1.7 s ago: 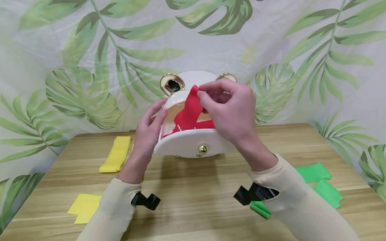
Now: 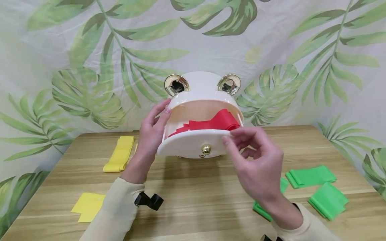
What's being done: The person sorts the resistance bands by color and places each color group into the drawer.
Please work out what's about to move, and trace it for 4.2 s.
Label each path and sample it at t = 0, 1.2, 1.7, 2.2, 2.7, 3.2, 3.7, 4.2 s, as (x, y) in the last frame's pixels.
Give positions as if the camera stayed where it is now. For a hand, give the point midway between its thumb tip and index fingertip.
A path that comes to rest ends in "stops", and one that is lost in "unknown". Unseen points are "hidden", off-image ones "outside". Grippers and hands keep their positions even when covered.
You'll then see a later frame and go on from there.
white half-round tilting drawer with gold knob: (204, 143) (205, 132) (204, 118) (204, 115) stops
right hand: (219, 136) (200, 138) (199, 124) (198, 119) (197, 119) (199, 121) (199, 135) (195, 139)

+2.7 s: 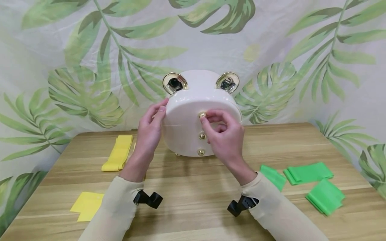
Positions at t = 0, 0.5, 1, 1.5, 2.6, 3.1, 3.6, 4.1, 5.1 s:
white rectangular drawer with gold knob: (200, 137) (200, 137) (200, 137) (202, 136) (203, 139) (203, 145) (204, 148) stops
right hand: (196, 118) (198, 120) (198, 134) (194, 137) (195, 144) (196, 153) (196, 159) (196, 162) (233, 150)

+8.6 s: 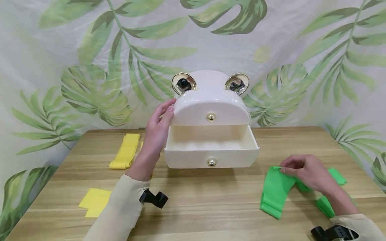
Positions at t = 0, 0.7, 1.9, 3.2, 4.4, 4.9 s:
green resistance band: (277, 191) (278, 172) (278, 122) (187, 130) (206, 142) (210, 143)
right hand: (271, 169) (278, 154) (283, 100) (183, 113) (209, 136) (226, 131)

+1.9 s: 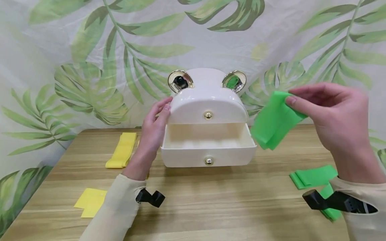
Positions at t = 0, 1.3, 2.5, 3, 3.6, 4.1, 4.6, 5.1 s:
green resistance band: (276, 120) (183, 128) (204, 141) (208, 142) stops
right hand: (281, 98) (180, 111) (207, 134) (224, 130) (250, 127) (261, 128) (282, 139) (289, 161)

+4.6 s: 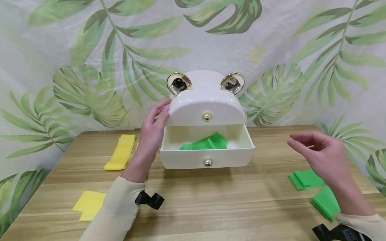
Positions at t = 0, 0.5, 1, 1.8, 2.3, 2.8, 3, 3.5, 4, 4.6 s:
green resistance band: (308, 179) (308, 179) (308, 179) (299, 181) (304, 175) (290, 160) (281, 153) (274, 138) (267, 123) (229, 120)
right hand: (280, 140) (288, 161) (288, 173) (285, 175) (288, 165) (283, 148) (281, 140) (273, 120) (266, 98) (230, 91)

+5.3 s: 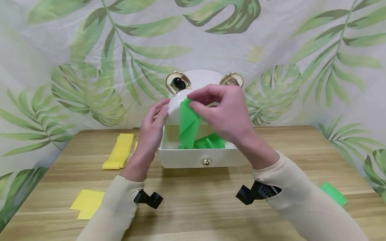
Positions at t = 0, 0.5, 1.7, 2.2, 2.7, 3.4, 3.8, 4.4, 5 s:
green resistance band: (189, 125) (195, 138) (211, 143) stops
green resistance band: (334, 194) (334, 194) (334, 194) (334, 194) (334, 194) (334, 194) (334, 194) (317, 206) (314, 208)
right hand: (183, 102) (196, 126) (225, 130) (250, 129) (287, 143) (307, 176) (306, 192) (300, 201) (299, 196)

